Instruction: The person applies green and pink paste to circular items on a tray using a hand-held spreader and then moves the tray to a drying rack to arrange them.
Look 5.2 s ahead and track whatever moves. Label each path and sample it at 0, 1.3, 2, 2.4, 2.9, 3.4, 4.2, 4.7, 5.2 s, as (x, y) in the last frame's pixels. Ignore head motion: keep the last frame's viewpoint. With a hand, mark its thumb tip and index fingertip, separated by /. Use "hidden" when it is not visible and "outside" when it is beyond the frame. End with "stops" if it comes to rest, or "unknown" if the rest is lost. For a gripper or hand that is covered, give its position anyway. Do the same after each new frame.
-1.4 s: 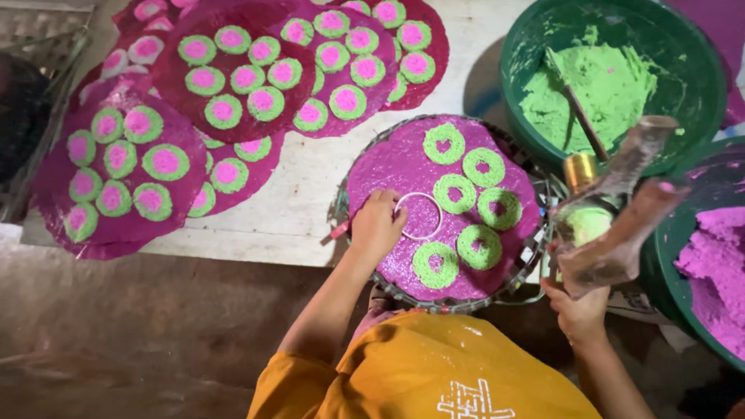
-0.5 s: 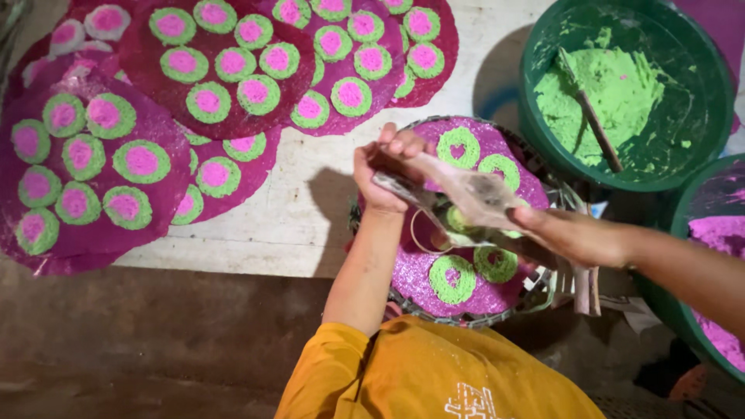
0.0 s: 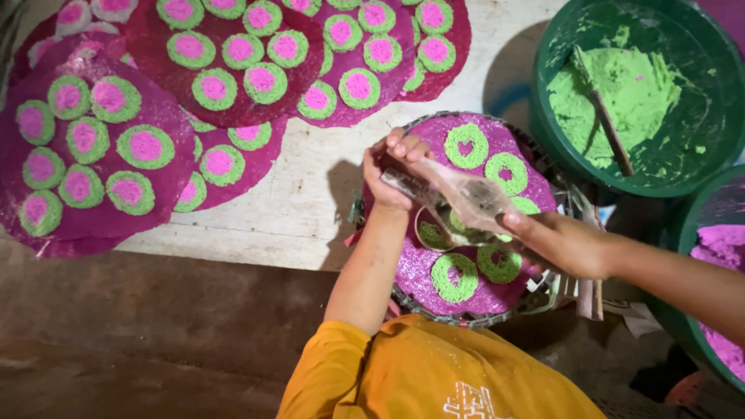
wooden press with brass nozzle for green paste: (468, 207) (585, 167) (592, 176) (457, 201) (443, 191) (435, 186) (598, 195) (634, 215) (491, 303)
small white ring mold: (436, 228) (430, 217) (400, 212) (408, 214) (420, 217) (420, 217) (399, 217) (417, 175) (459, 213)
left hand: (369, 148)/(389, 150) (424, 251)/(435, 179) (399, 246)/(392, 163) (334, 129)/(381, 131) (345, 137)/(369, 152) (334, 120)/(359, 139) (404, 246)/(385, 175) (418, 201)/(406, 128) (479, 325)/(527, 285)
right hand: (507, 216)/(522, 256) (654, 224)/(567, 198) (649, 235)/(568, 205) (499, 194)/(496, 239) (483, 192)/(514, 233) (466, 195)/(473, 216) (651, 242)/(571, 235) (669, 279)/(591, 254) (550, 359)/(567, 303)

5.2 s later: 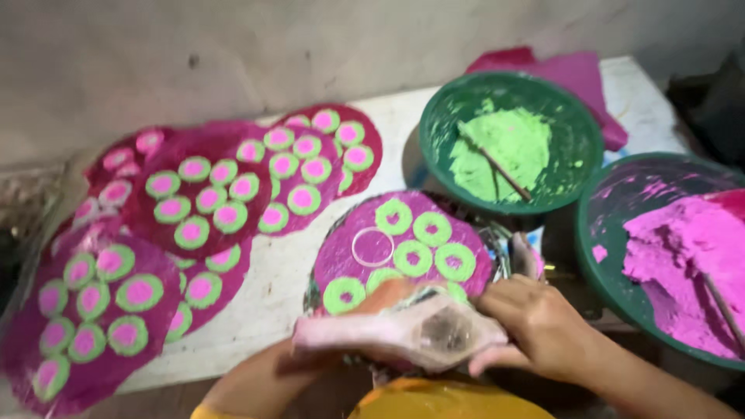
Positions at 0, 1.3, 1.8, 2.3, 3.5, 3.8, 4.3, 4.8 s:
wooden press with brass nozzle for green paste: (431, 332) (344, 286) (315, 325) (404, 187) (382, 246) (366, 264) (362, 283) (357, 280)
wooden spatula with green paste: (495, 165) (485, 140) hidden hidden (493, 192) (480, 251) (449, 261) (448, 271)
left hand: (429, 356)/(463, 312) (370, 334)/(374, 318) (341, 350)/(336, 323) (427, 214)/(426, 213) (383, 276)/(388, 226) (324, 267)/(340, 243) (366, 296)/(363, 271) (363, 290)/(353, 258)
right hand: (487, 371)/(492, 318) (472, 162)/(478, 133) (498, 141)/(504, 147) (488, 168)/(488, 174) (470, 221)/(438, 218) (455, 273)/(421, 254) (416, 294)/(394, 283) (399, 290)/(382, 275)

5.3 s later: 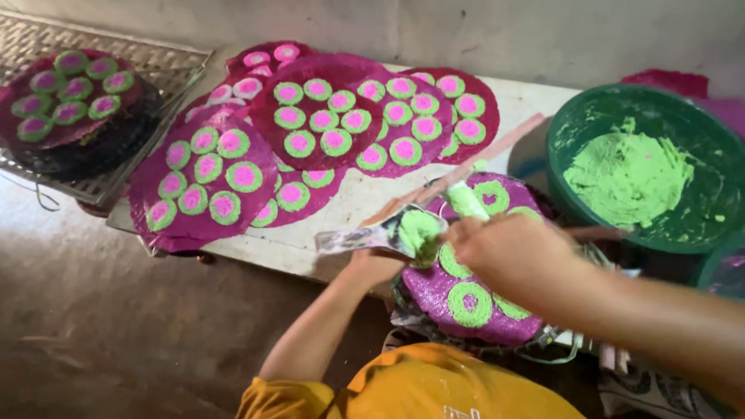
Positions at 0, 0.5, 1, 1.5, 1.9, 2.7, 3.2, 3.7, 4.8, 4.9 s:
wooden press with brass nozzle for green paste: (419, 227) (390, 204) (395, 194) (397, 196) (494, 263) (489, 276) (567, 280) (453, 247) (446, 215) (445, 214)
wooden spatula with green paste: (536, 236) (430, 215) (445, 235) (622, 198) (612, 194) (587, 186) stops
round woven tray with magenta liner: (480, 263) (480, 263) (480, 263) (480, 263) (480, 263) (480, 263) (469, 264) (409, 183) stops
left hand: (428, 241)/(427, 194) (389, 212)/(379, 186) (401, 205)/(400, 176) (402, 233)/(404, 225) (464, 306)/(472, 272) (447, 285)/(464, 256) (399, 234)/(400, 223) (363, 163)/(415, 154) (383, 168)/(394, 170) (380, 160)/(393, 163)
right hand: (481, 246)/(464, 228) (450, 240)/(436, 206) (462, 259)/(455, 231) (618, 214)/(632, 212) (574, 235)/(625, 155) (534, 359)/(508, 314) (559, 362)/(566, 320) (519, 283)/(483, 311) (476, 220)/(504, 266) (472, 217)/(494, 255)

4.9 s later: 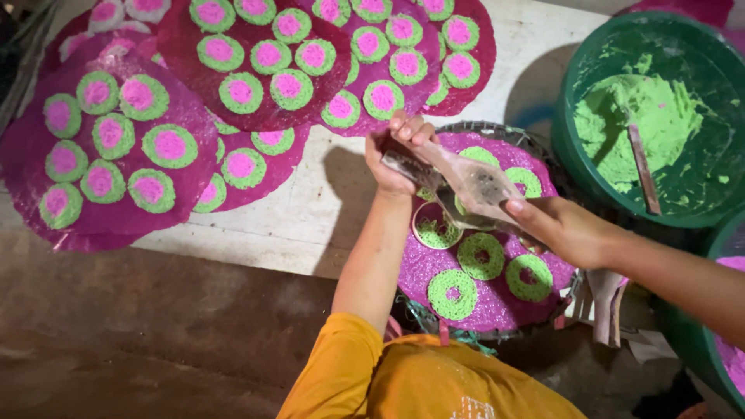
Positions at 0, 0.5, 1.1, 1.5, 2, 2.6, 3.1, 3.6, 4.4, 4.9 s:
wooden press with brass nozzle for green paste: (469, 194) (469, 213) (622, 188) (633, 200) (541, 215) (399, 222) (406, 211) (433, 211) (460, 177) (563, 203)
small white ring mold: (436, 225) (436, 225) (439, 214) (394, 239) (396, 240) (396, 240) (396, 240) (396, 240) (396, 240) (389, 246)
round woven tray with magenta liner: (489, 229) (489, 229) (489, 229) (489, 229) (457, 215) (470, 216) stops
left hand: (375, 128)/(393, 131) (371, 142)/(399, 146) (454, 239)/(422, 176) (405, 266)/(373, 202) (406, 249)/(366, 185) (275, 169)/(310, 177) (306, 158)/(333, 172) (330, 161)/(354, 172) (380, 224)/(352, 187) (403, 268)/(358, 208)
right hand: (509, 201)/(522, 231) (511, 218)/(517, 254) (675, 237)/(580, 223) (680, 248)/(576, 235) (591, 241)/(529, 239) (440, 212)/(472, 250) (445, 207)/(466, 227) (462, 208)/(479, 233) (491, 189)/(490, 221) (586, 237)/(527, 234)

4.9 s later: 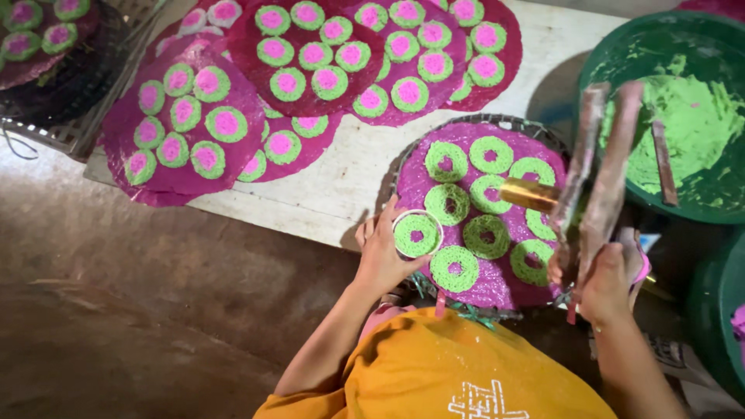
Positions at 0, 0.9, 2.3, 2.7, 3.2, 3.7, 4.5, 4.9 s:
wooden press with brass nozzle for green paste: (588, 198) (406, 149) (351, 178) (390, 233) stops
wooden press with brass nozzle for pink paste: (632, 262) (632, 262) (661, 251) (674, 355) outside (731, 335) outside outside
small white ring mold: (417, 234) (367, 218) hidden hidden hidden hidden hidden hidden
left hand: (430, 260)/(393, 198) (372, 214)/(343, 183) (350, 205)/(327, 181) (564, 331)/(594, 282) outside (544, 259)/(547, 247) (722, 206)/(724, 186) outside
right hand: (623, 246)/(562, 242) (419, 212)/(426, 198) (641, 296)/(675, 279) (677, 406)/(665, 358) outside outside outside outside

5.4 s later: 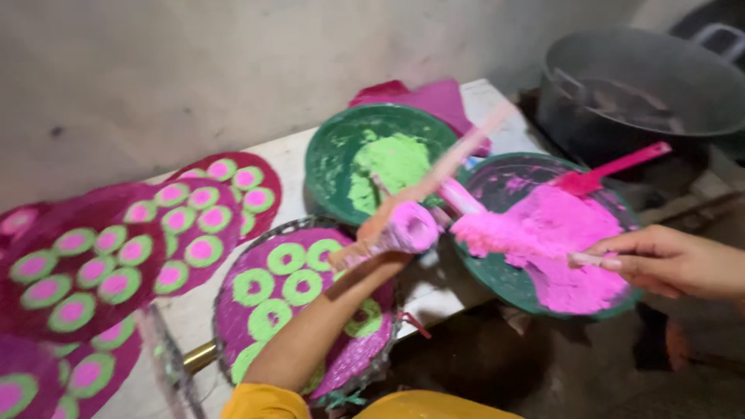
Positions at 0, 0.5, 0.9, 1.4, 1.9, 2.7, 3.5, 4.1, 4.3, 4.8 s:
wooden press with brass nozzle for pink paste: (417, 219) (373, 296) (347, 309) (318, 311) (296, 310) (222, 293) (341, 273) (298, 358) (273, 356) (247, 332)
wooden spatula with pink paste: (559, 255) (414, 306) (377, 313) (351, 312) (331, 310) (315, 305) hidden hidden hidden hidden
left hand: (440, 215)/(434, 188) (377, 318)/(378, 303) (355, 318)/(359, 311) (330, 316)/(326, 292) (306, 302)/(306, 281) (246, 279)/(202, 256) (347, 313)/(347, 296) (328, 379)/(319, 355) (305, 372)/(302, 354) (87, 371)/(122, 296)
right hand: (602, 265)/(579, 258) (467, 337)/(425, 305) (393, 325)/(383, 311) (358, 324)/(352, 312) (352, 318)/(345, 306) (340, 317)/(322, 296) (523, 241)/(559, 197) (336, 360)/(283, 339) (286, 365)/(230, 324) (314, 298)/(335, 347)

